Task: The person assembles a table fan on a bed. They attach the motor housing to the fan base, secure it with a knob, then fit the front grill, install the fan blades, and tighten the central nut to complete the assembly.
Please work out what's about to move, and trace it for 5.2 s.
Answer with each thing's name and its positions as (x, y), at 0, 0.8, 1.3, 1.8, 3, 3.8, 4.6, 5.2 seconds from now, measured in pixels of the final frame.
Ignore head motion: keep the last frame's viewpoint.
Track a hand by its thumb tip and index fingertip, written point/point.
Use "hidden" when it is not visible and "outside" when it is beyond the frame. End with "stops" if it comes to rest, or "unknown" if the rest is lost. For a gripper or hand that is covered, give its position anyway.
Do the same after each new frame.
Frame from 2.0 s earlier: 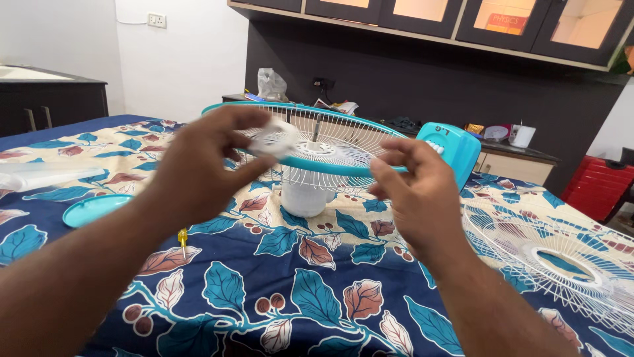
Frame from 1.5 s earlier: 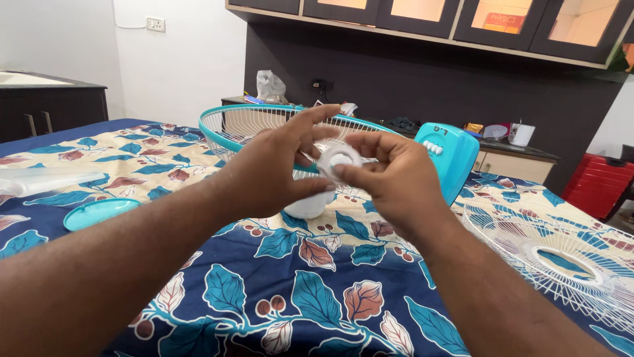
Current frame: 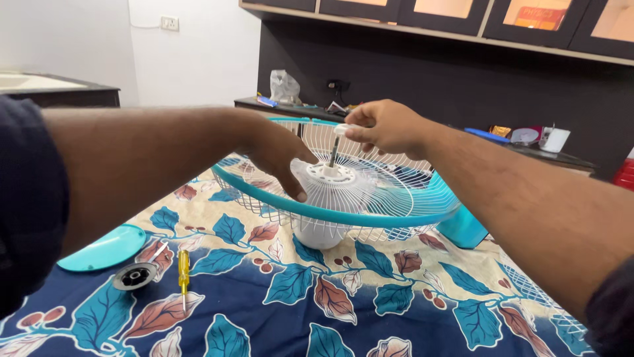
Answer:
white plastic lock nut: (343, 130) (322, 166) (325, 167) (325, 166) (325, 168) (333, 175) (331, 183) (330, 181)
teal table fan with rear grill: (332, 180) (326, 186) (327, 184) (328, 186) (328, 184) (331, 192) stops
left hand: (300, 203)/(311, 161) (290, 221)/(307, 177) (303, 208)/(298, 173) (304, 213)/(303, 175) (301, 214)/(285, 175) (303, 261)/(308, 165) (309, 275)/(308, 175) (319, 268)/(306, 172)
right hand: (347, 135)/(348, 128) (320, 174)/(329, 167) (326, 172)/(327, 165) (319, 179)/(345, 177) (333, 185)/(339, 169) (335, 195)/(350, 169) (330, 215)/(348, 188) (330, 213)/(347, 179)

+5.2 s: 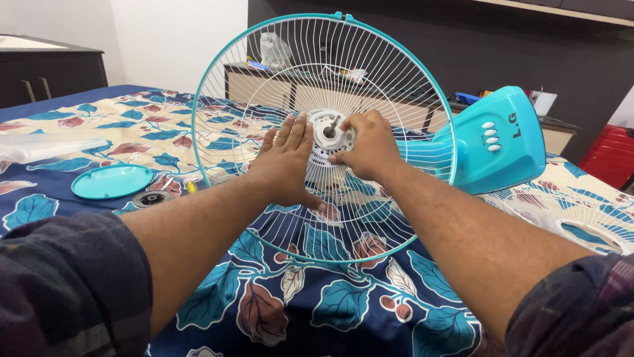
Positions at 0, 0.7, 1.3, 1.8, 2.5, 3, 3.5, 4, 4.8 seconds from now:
white plastic lock nut: (329, 132) (329, 135) (333, 137) (331, 136) (341, 136) (329, 135) stops
left hand: (319, 212)/(306, 123) (329, 195)/(304, 119) (346, 163)/(319, 123) (323, 152)/(325, 109) (208, 112)/(196, 107) (191, 147)/(226, 138) (194, 146)/(227, 137) (197, 148)/(229, 139) (200, 148)/(230, 139)
right hand: (329, 163)/(345, 132) (418, 144)/(442, 135) (419, 199)/(424, 185) (411, 200)/(415, 188) (369, 170)/(370, 128) (321, 155)/(343, 138) (324, 155)/(322, 124) (318, 147)/(345, 134) (313, 143)/(341, 143)

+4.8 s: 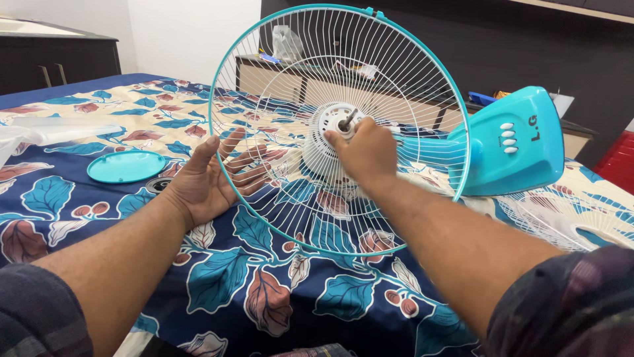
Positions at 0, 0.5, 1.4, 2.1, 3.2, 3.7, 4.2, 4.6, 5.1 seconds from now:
right hand: (325, 136)/(353, 138) (346, 146)/(335, 117) (351, 151)/(353, 124) (325, 132)/(359, 140) (346, 150)/(360, 124) (322, 137)/(361, 137) (361, 145)/(344, 115) (355, 145)/(342, 112) (342, 150)/(364, 121)

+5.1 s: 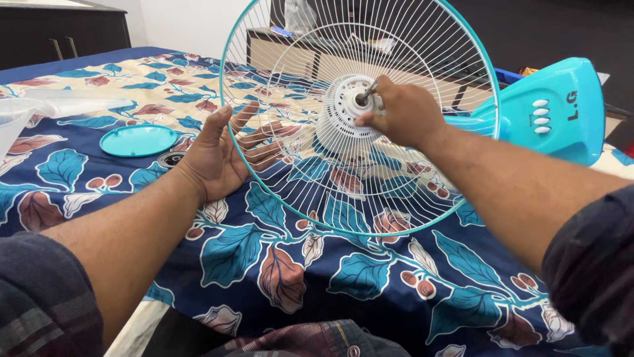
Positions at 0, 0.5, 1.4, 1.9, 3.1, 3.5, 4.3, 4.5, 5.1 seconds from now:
translucent three-blade fan propeller: (30, 107) (30, 107) (30, 107) outside outside (390, 54) (402, 60) (396, 70) (387, 75)
left hand: (227, 106)/(256, 102) (226, 108)/(257, 104) (54, 82)/(61, 83) (7, 169)/outside (40, 83)/outside (178, 59)/(188, 42) (252, 33)/(256, 48) (241, 76)/(250, 72) (238, 80)/(241, 65)
right hand: (355, 125)/(380, 95) (348, 121)/(379, 102) (77, 160)/(111, 149) (26, 169)/(60, 175) (230, 91)/(221, 74) (431, 125)/(436, 88) (436, 161)/(437, 96) (404, 151)/(431, 85) (378, 121)/(395, 62)

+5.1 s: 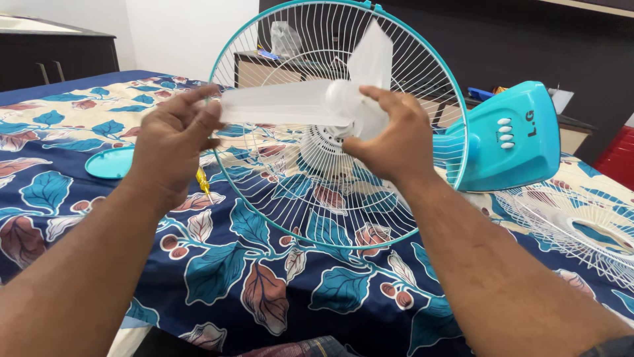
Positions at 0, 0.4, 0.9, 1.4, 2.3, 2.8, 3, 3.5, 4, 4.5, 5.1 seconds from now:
translucent three-blade fan propeller: (352, 102) (347, 92) (340, 93) (343, 92) (333, 107) (335, 109) (335, 109) (335, 109) (335, 109) (335, 109) (339, 106)
left hand: (214, 108)/(218, 94) (218, 132)/(223, 136) (217, 115)/(230, 130) (211, 140)/(233, 153) (220, 141)/(237, 170) (211, 140)/(230, 155) (208, 135)/(220, 152) (134, 117)/(138, 123) (91, 183)/(39, 169) (72, 173)/(24, 184) (167, 177)/(167, 165)
right hand: (347, 143)/(360, 90) (348, 135)/(358, 81) (334, 134)/(350, 80) (352, 139)/(339, 86) (294, 151)/(304, 130) (315, 163)/(326, 122) (313, 164)/(323, 123) (300, 180)/(313, 141) (251, 247)/(260, 206) (245, 266)/(252, 216) (345, 101)/(352, 58)

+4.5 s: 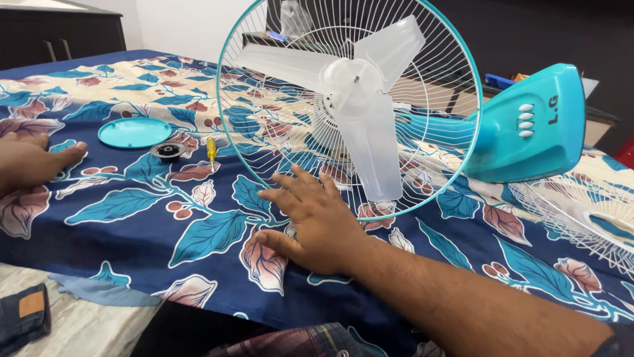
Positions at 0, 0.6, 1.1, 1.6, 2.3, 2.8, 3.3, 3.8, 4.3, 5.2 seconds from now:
black blade knob: (167, 152) (167, 148) (196, 95) (271, 85) (398, 117) (396, 105) (372, 72) (365, 79) (362, 78) (356, 77)
left hand: (88, 147)/(44, 156) (181, 153)/(180, 141) (177, 89)/(183, 87) (251, 68)/(258, 69) (356, 127)/(335, 71) (355, 141)/(341, 71) (315, 144)/(299, 87) (299, 149)/(282, 103) (288, 153)/(272, 118) (287, 151)/(271, 118)
right hand: (258, 240)/(265, 192) (362, 78)/(370, 34) (377, 52)/(391, 41) (330, 106)/(346, 90) (409, 111)/(393, 112) (409, 102)/(392, 101) (367, 81)/(362, 57) (369, 80)/(351, 70) (363, 87)/(357, 58) (344, 86)/(359, 71)

